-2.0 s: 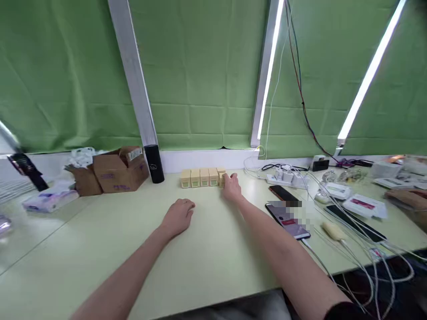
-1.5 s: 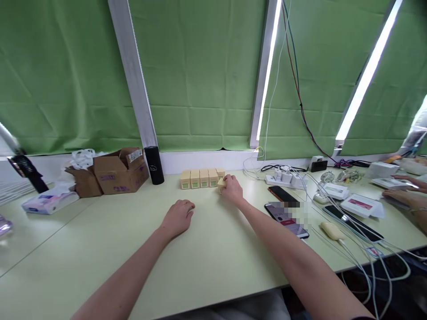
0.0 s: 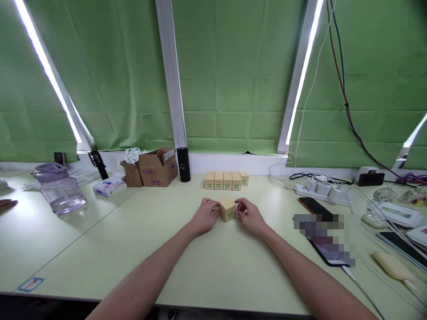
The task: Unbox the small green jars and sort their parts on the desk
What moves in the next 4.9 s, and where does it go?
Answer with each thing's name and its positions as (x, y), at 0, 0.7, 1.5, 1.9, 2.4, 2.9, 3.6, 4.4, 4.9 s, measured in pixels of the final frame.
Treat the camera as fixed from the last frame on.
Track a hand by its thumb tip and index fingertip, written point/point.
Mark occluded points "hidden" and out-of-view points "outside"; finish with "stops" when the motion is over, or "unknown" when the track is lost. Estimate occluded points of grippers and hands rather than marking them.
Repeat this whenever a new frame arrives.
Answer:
small yellow carton with green label: (228, 210) (226, 208) (226, 206) (226, 200) (229, 203) (230, 203) (231, 207) stops
left hand: (219, 212)/(223, 210) (218, 213)/(218, 202) (229, 214)/(221, 203) (219, 206)/(221, 197) (223, 207)/(226, 200) (227, 209)/(227, 198) (227, 214)/(231, 204) (227, 216)/(229, 203) (228, 216)/(227, 199)
right hand: (237, 211)/(234, 205) (239, 209)/(236, 201) (239, 209)/(236, 202) (239, 203)/(238, 196) (232, 212)/(234, 195) (231, 209)/(235, 193) (235, 212)/(233, 192) (236, 208)/(232, 193) (242, 203)/(236, 195)

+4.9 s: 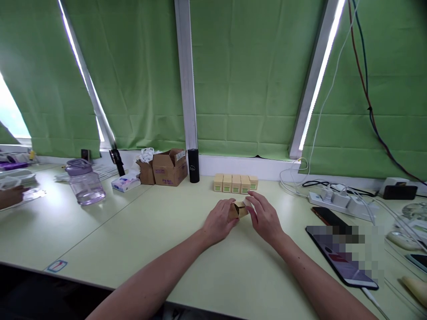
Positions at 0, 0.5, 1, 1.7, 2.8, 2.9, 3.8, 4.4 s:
small yellow carton with green label: (239, 210) (240, 209) (238, 207) (236, 207) (239, 211) (239, 212) (238, 207) (234, 197)
small green jar: hidden hidden hidden hidden (242, 209) (243, 209) (245, 206) (257, 203)
left hand: (236, 220)/(236, 202) (236, 219)/(240, 204) (237, 219)/(236, 198) (235, 219)/(231, 196) (235, 218)/(241, 200) (235, 218)/(242, 201) (234, 215)/(239, 197) (228, 210)/(229, 189)
right hand: (251, 207)/(245, 198) (258, 209)/(247, 198) (250, 212)/(241, 203) (247, 214)/(245, 217) (244, 209)/(243, 211) (244, 210)/(243, 211) (250, 202)/(250, 205) (260, 195)/(261, 200)

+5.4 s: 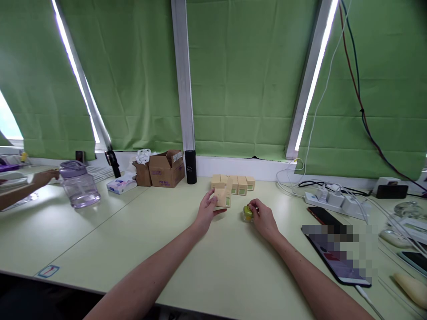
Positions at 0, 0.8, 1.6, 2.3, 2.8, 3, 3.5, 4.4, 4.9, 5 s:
small yellow carton with green label: (222, 197) (221, 195) (234, 200) (235, 199) (235, 199) (235, 200) (235, 202) (237, 200) stops
left hand: (216, 194)/(216, 190) (218, 199)/(222, 193) (225, 200)/(226, 195) (234, 213)/(232, 195) (233, 213)/(232, 195) (232, 212)/(231, 195) (233, 212)/(232, 196) (230, 212)/(228, 200) (226, 207)/(229, 201) (226, 207)/(229, 201)
right hand: (251, 205)/(249, 208) (243, 210)/(239, 206) (239, 206)/(244, 200) (238, 207)/(243, 200) (237, 208)/(237, 201) (238, 208)/(237, 201) (236, 209)/(238, 203) (240, 206)/(241, 202) stops

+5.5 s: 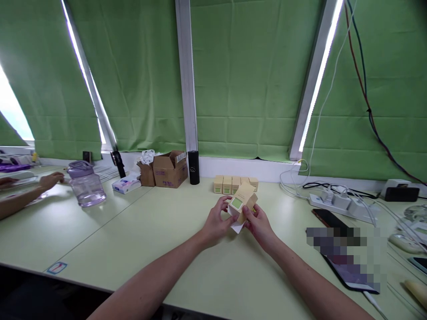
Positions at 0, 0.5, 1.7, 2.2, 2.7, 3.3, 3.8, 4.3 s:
small yellow carton with green label: (242, 202) (242, 202) (239, 196) (236, 202) (204, 186) (201, 199) stops
left hand: (239, 216)/(234, 200) (233, 206)/(235, 208) (229, 203)/(228, 201) (220, 204)/(228, 201) (200, 188)/(198, 194) (198, 195)/(194, 202) (195, 190)/(191, 191) (222, 204)/(224, 199)
right hand: (244, 206)/(242, 202) (243, 207)/(243, 203) (236, 217)/(240, 208) (231, 226)/(234, 223) (231, 227)/(232, 225) (231, 227)/(232, 225) (255, 210)/(254, 202) (250, 220)/(251, 209)

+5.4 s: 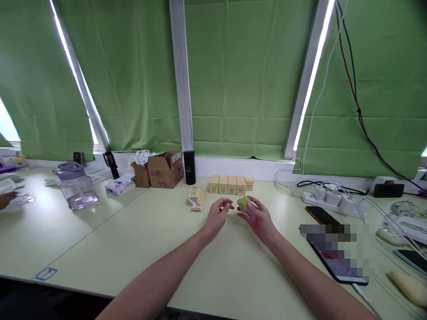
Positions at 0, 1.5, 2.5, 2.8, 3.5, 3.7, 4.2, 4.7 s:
small green jar: (243, 203) (235, 207) (222, 199) (222, 200) (224, 200) (226, 204) (232, 209) (238, 206)
clear plastic cover: (244, 207) (240, 207) (265, 204) stops
small white inner cup: hidden hidden (227, 199) (227, 200) (228, 199) (231, 202) (237, 209) hidden
left hand: (230, 202)/(233, 204) (231, 203)/(231, 206) (220, 197)/(219, 200) (220, 198)/(219, 201) (222, 201)/(220, 203) (224, 204)/(223, 205) (231, 205)/(229, 210) (226, 199)/(225, 206)
right hand: (248, 203)/(248, 198) (238, 212)/(242, 197) (272, 208)/(269, 206) (274, 212)/(269, 208) (270, 204)/(264, 194) (251, 207)/(244, 198) (241, 214)/(233, 205) (242, 205)/(241, 204)

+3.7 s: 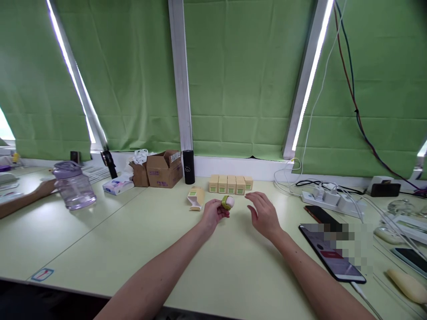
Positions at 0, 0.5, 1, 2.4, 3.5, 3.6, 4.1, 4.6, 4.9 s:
small green jar: (225, 204) (232, 209) (238, 206) (236, 206) (235, 208) (235, 208) (235, 206) (236, 206) (229, 199)
small white inner cup: (230, 202) (237, 208) hidden (238, 207) (238, 207) (239, 208) (241, 207) (244, 202) (251, 199)
left hand: (224, 204)/(222, 204) (231, 204)/(229, 209) (226, 199)/(225, 206) (237, 208)/(238, 202) (237, 205)/(238, 204) (237, 207)/(237, 203) (242, 212)/(238, 202) (241, 210)/(237, 200) (232, 202)/(228, 194)
right hand: (251, 207)/(243, 197) (241, 213)/(233, 204) (242, 205)/(240, 204) (241, 212)/(236, 202) (241, 210)/(235, 204) (241, 211)/(236, 204) (239, 206)/(239, 204) (246, 200)/(243, 200) (255, 196)/(249, 199)

